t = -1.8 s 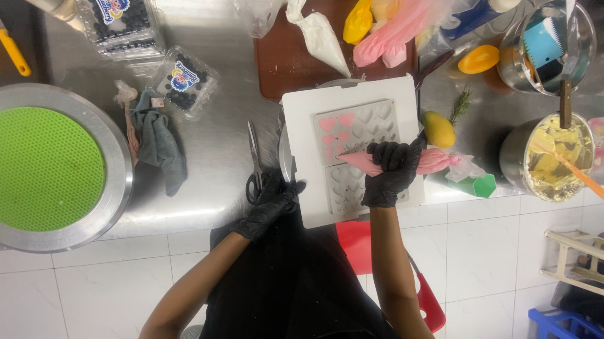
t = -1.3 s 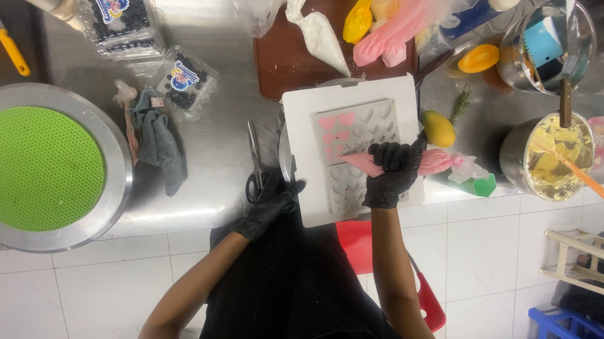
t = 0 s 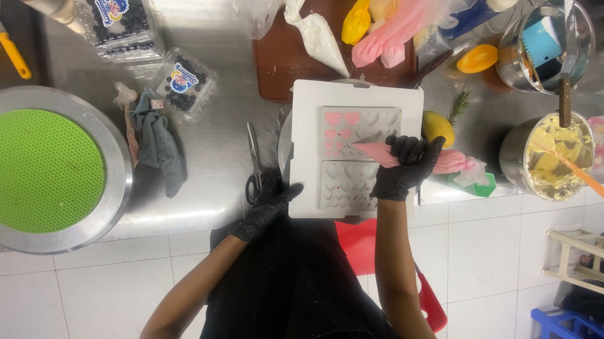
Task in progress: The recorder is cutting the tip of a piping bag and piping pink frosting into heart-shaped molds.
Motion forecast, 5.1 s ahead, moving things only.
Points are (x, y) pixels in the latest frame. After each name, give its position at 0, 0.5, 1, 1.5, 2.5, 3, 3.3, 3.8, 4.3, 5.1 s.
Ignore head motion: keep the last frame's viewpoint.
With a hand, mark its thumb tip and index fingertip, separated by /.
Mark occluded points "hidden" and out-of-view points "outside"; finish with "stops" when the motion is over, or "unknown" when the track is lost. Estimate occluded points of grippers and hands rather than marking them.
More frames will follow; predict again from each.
pink frosting piping bag: (408, 156) (407, 156) (407, 157) (407, 157) (398, 164) (399, 166) (400, 164) (402, 166) (410, 166) (407, 167)
left hand: (299, 189)/(291, 178) (297, 183)/(289, 168) stops
right hand: (444, 142)/(417, 163) (429, 139)/(407, 161) (429, 140)/(406, 162) (431, 140)/(407, 163) (437, 149)/(411, 169) (427, 149)/(402, 173) (426, 148)/(402, 171) (428, 151)/(403, 173) (449, 153)/(424, 173) (440, 154)/(412, 176)

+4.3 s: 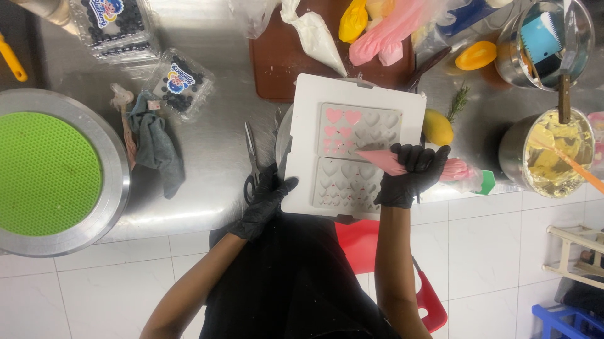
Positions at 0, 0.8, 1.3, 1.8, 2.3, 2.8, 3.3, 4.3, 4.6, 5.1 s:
right hand: (449, 150)/(424, 170) (440, 151)/(412, 173) (440, 153)/(412, 174) (450, 143)/(423, 164) (446, 143)/(419, 166) (447, 145)/(418, 167) (447, 146)/(421, 168) (447, 153)/(419, 175) stops

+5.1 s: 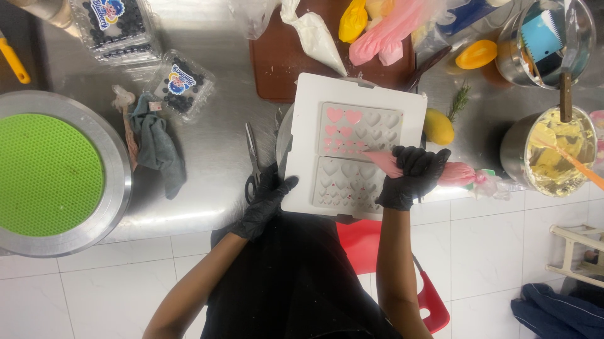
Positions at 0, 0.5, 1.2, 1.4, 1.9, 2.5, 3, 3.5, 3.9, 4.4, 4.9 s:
pink frosting piping bag: (417, 167) (414, 166) (423, 170) (405, 172) (396, 162) (393, 160) (393, 163) stops
white board with heart molds: (354, 148) (355, 146) (341, 161) (337, 163) (331, 163) stops
left hand: (295, 179)/(288, 164) (288, 187)/(257, 161) (277, 209)/(272, 210) (269, 211)/(261, 212) (261, 187)/(265, 184) stops
right hand: (448, 154)/(422, 175) (462, 154)/(438, 175) (460, 156)/(446, 178) (448, 154)/(429, 177) (421, 147)/(400, 169) (415, 144)/(393, 167) (413, 146)/(391, 170) stops

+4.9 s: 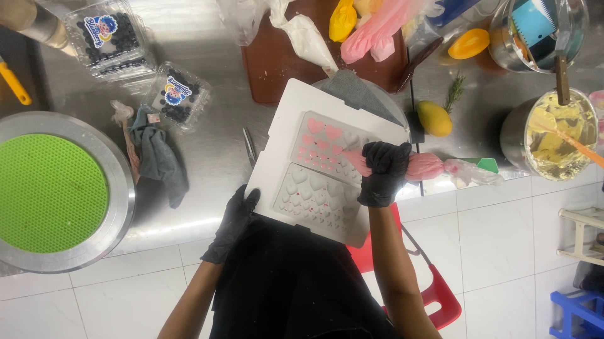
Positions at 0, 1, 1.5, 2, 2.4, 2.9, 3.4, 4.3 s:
pink frosting piping bag: (391, 163) (400, 156) (397, 155) (399, 159) (402, 159) (397, 154) (395, 156) (392, 149)
left hand: (257, 191)/(261, 188) (266, 193)/(262, 181) (268, 203)/(266, 190) (266, 206)/(265, 191) (269, 206)/(267, 198) (269, 208)/(265, 201) (268, 206)/(263, 186) (267, 205)/(262, 184)
right hand: (407, 146)/(387, 169) (440, 143)/(425, 163) (442, 138)/(423, 160) (449, 142)/(434, 165) (445, 139)/(424, 165) (414, 139)/(396, 160) (409, 139)/(392, 162) (406, 132)/(390, 155)

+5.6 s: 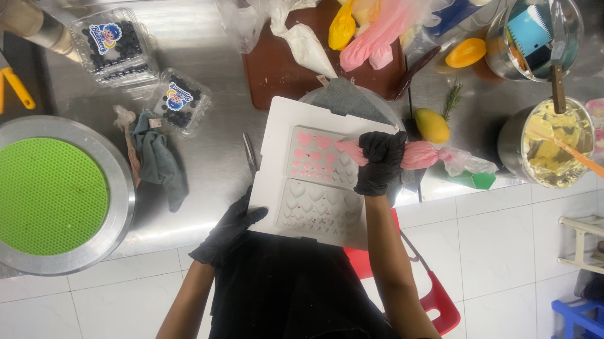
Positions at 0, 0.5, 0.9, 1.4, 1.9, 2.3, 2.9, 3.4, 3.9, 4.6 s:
pink frosting piping bag: (389, 152) (390, 158) (392, 160) (394, 159) (396, 157) (396, 159) (394, 161) (396, 162) (393, 164) (398, 168)
right hand: (400, 135)/(384, 158) (404, 143)/(387, 166) (405, 143)/(389, 166) (405, 142)/(387, 163) (404, 141)/(389, 162) (405, 143)/(389, 162) (402, 144)/(386, 165) (408, 145)/(391, 165) (415, 147)/(396, 170) (435, 150)/(414, 173)

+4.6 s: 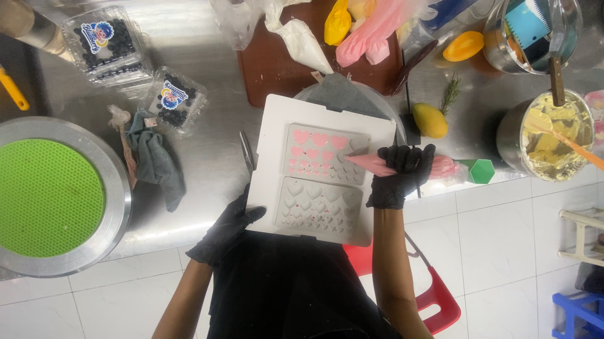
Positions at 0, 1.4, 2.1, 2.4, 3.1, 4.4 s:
pink frosting piping bag: (396, 166) (392, 168) (394, 169) (394, 168) (395, 171) (386, 174)
right hand: (434, 147)/(412, 171) (407, 151)/(390, 172) (408, 153)/(391, 173) (409, 151)/(392, 171) (408, 154)/(392, 175) (406, 160)/(387, 180)

